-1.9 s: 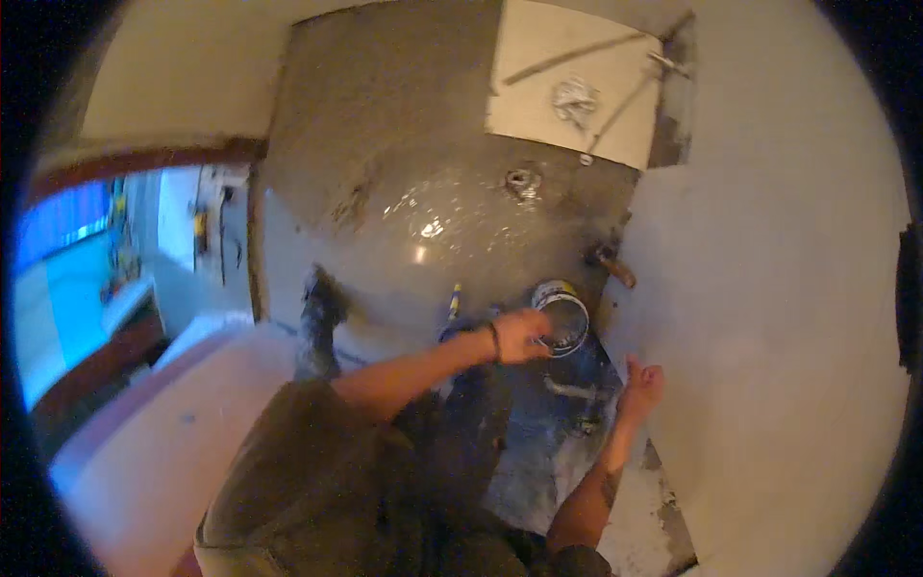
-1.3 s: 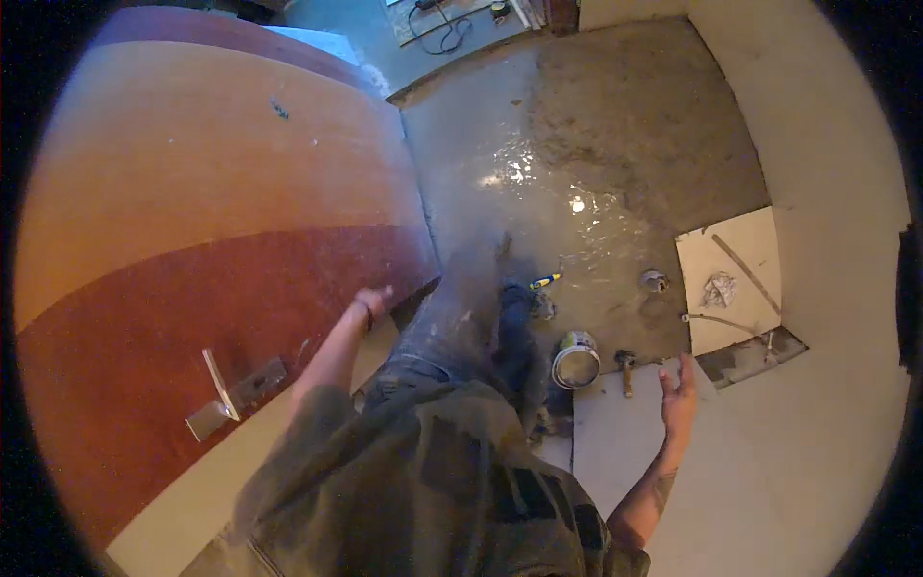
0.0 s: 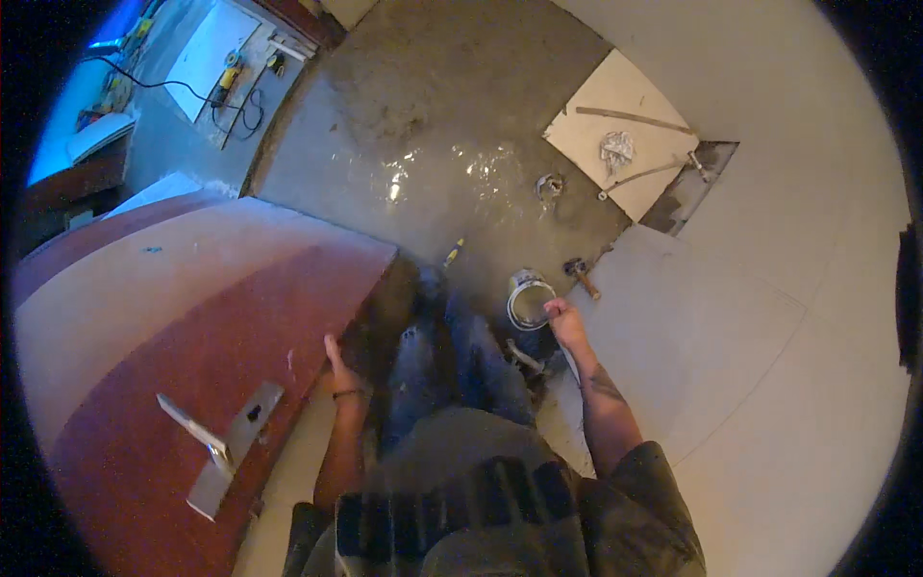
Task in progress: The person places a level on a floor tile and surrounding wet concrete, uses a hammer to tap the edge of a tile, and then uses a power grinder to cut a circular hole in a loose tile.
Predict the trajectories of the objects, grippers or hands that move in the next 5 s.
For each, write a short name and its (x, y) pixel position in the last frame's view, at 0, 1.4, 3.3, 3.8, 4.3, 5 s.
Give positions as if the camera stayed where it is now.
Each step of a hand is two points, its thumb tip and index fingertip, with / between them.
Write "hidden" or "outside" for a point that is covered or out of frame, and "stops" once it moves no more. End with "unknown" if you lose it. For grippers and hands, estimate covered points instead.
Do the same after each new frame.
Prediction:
left hand: (328, 337)/(336, 331) (337, 330)/(355, 316) (235, 140)/(242, 130) (141, 136)/(146, 139) (108, 191)/(107, 193) unknown
right hand: (549, 306)/(548, 307) (584, 341)/(584, 339) (212, 122)/(231, 116) (301, 128)/(308, 133) (226, 124)/(230, 123) (99, 88)/(104, 79)

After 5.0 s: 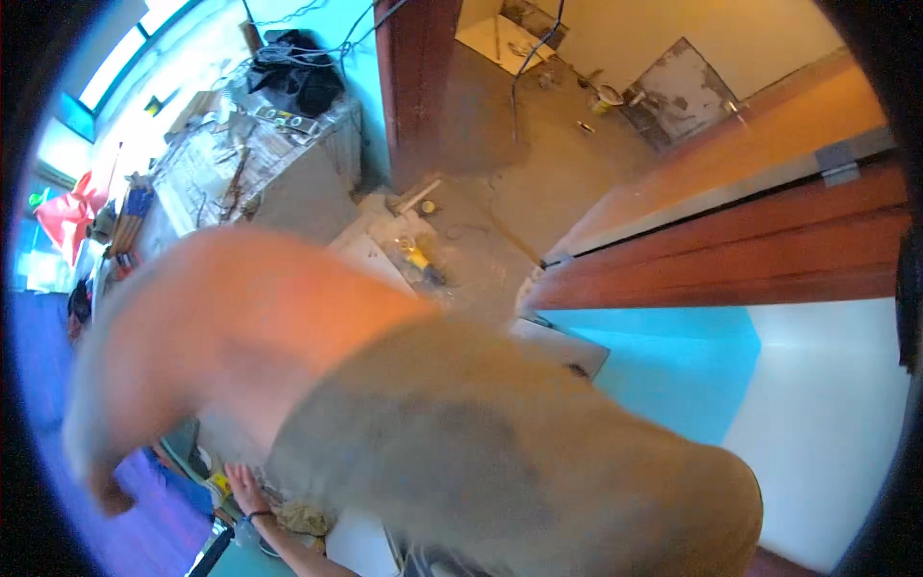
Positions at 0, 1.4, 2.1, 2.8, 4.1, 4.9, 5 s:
clear safety glasses with black frame: hidden hidden hidden hidden (248, 320) (320, 360) (348, 363)
left hand: (249, 475)/(244, 465) (347, 422)/(361, 409) (270, 415)/(260, 395) (211, 334)/(200, 321) (234, 293)/(233, 286) (303, 327)/(303, 318) (328, 334)/(330, 325)
right hand: (385, 375)/(371, 367) (409, 402)/(407, 405) (441, 409)/(447, 397) (491, 427)/(493, 420) (266, 350)/(281, 340) (348, 386)/(353, 382) (376, 383)/(380, 379)

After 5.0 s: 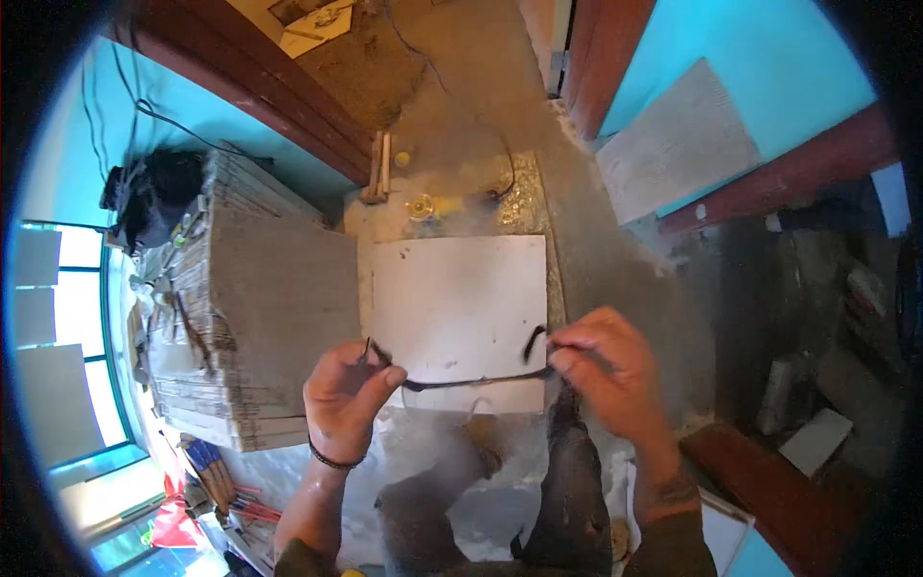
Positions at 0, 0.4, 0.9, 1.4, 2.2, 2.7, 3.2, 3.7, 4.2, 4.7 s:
clear safety glasses with black frame: (476, 387) (542, 355) (562, 380) (599, 379) (560, 376) (527, 384) (518, 383) (533, 382) (525, 375) (551, 377)
left hand: (395, 377)/(378, 359) (483, 375)/(462, 355) (522, 434)/(499, 417) (577, 419)/(558, 419) (498, 409)/(483, 410) (473, 361)/(470, 348) (466, 360)/(460, 346) (475, 356)/(470, 339) (471, 345)/(471, 330) (493, 390)/(484, 378)
right hand: (560, 361)/(559, 345) (609, 352)/(615, 335) (637, 389)/(640, 376) (674, 382)/(674, 378) (635, 364)/(644, 354) (575, 350)/(577, 342) (563, 346)/(566, 338) (573, 347)/(576, 339) (568, 344)/(571, 334) (606, 353)/(612, 336)

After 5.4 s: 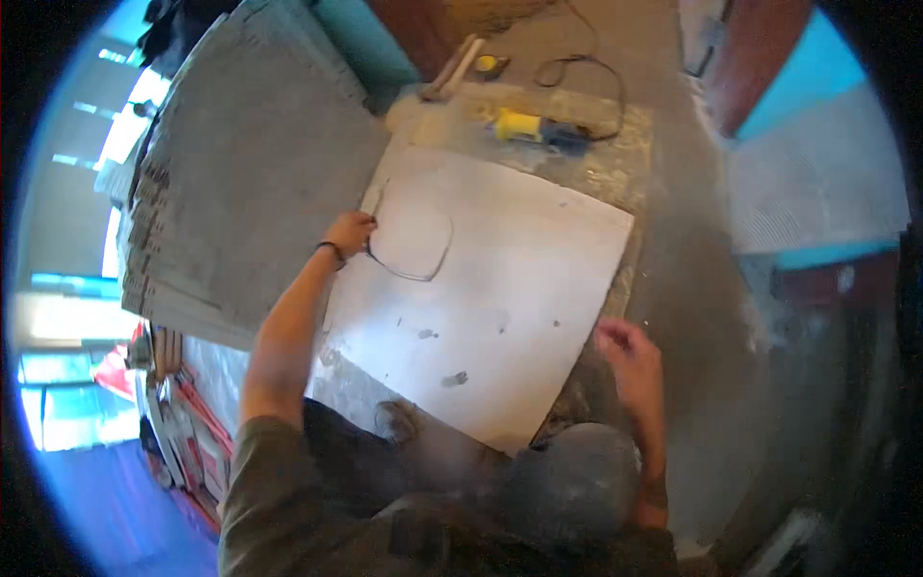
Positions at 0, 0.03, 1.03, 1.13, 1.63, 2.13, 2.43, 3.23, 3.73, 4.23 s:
yellow metal spirit level: hidden hidden (199, 58) (213, 62) (168, 67) hidden hidden hidden outside outside
left hand: (373, 229)/(373, 228) (372, 238)/(371, 236) (218, 521)/(226, 521) (231, 530)/(239, 532) (208, 487)/(216, 490) (249, 72)/(274, 73) unknown
right hand: (597, 338)/(600, 324) (593, 345)/(596, 331) (207, 36)/(217, 22) (220, 36)/(231, 22) (182, 38)/(190, 27) unknown

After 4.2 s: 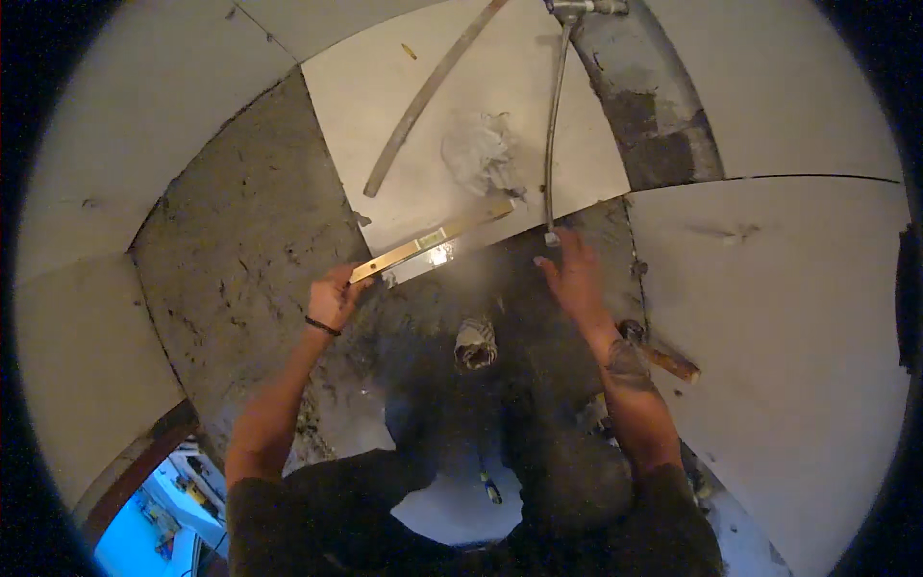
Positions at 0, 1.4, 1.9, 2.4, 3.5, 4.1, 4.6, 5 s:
yellow metal spirit level: (431, 239) (468, 228) (472, 226) stops
braided metal water hose: (552, 127) (556, 124) (561, 128) (564, 134) (559, 134) (559, 133) (559, 144) (559, 144)
left hand: (371, 282)/(363, 269) (330, 310)/(319, 278) (400, 256)/(395, 227) (406, 256)/(400, 246) (405, 257)/(399, 242) (406, 259)/(399, 245) (405, 255)/(399, 244) (366, 240)/(362, 215)
right hand: (550, 263)/(561, 238) (562, 215)/(568, 196) (575, 224)/(581, 207) (579, 230)/(588, 215) (578, 232)/(586, 217) (578, 235)/(586, 219) (596, 230)/(605, 213) (594, 228)/(606, 211)

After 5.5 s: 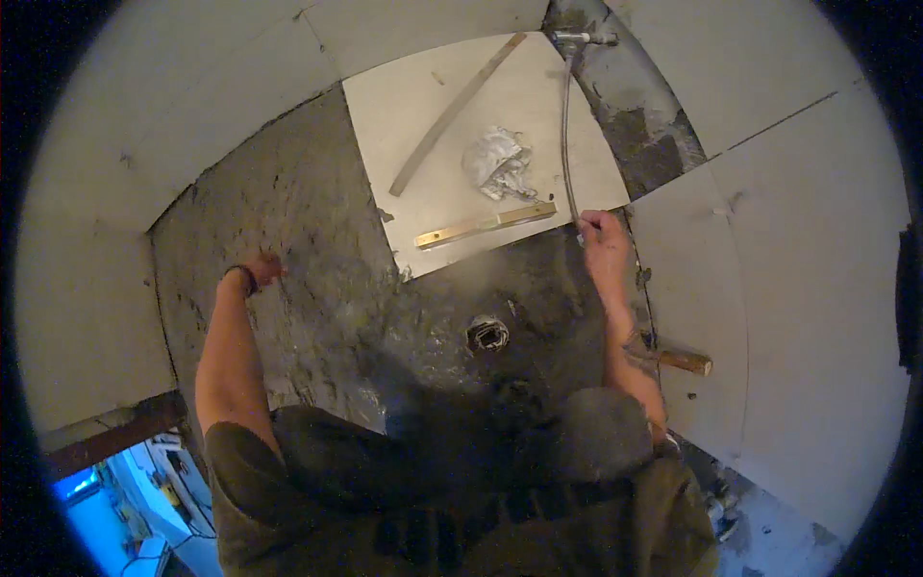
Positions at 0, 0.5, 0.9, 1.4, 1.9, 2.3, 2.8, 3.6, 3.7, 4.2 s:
rubber mallet with wooden handle: (671, 358) (671, 358) (671, 358) (671, 356) (641, 267) (698, 197) (619, 145) (649, 335) (646, 335) (653, 293)
braided metal water hose: (565, 144) (584, 166) (589, 162) (567, 153) stops
left hand: (281, 266)/(280, 262) (277, 260)/(274, 252) (290, 244)/(287, 235) (280, 246)/(279, 237) (394, 175)/(393, 154) (403, 191)/(407, 176) (513, 127)/(505, 112) (383, 294)/(376, 286) stops
right hand: (587, 224)/(591, 217) (553, 304)/(558, 292) (581, 269)/(582, 258) (639, 348)/(642, 346) (655, 309)/(660, 307) (693, 260)/(699, 264) (627, 171)/(632, 189) (659, 368)/(667, 357) (661, 360)/(665, 351) (690, 290)/(685, 276)

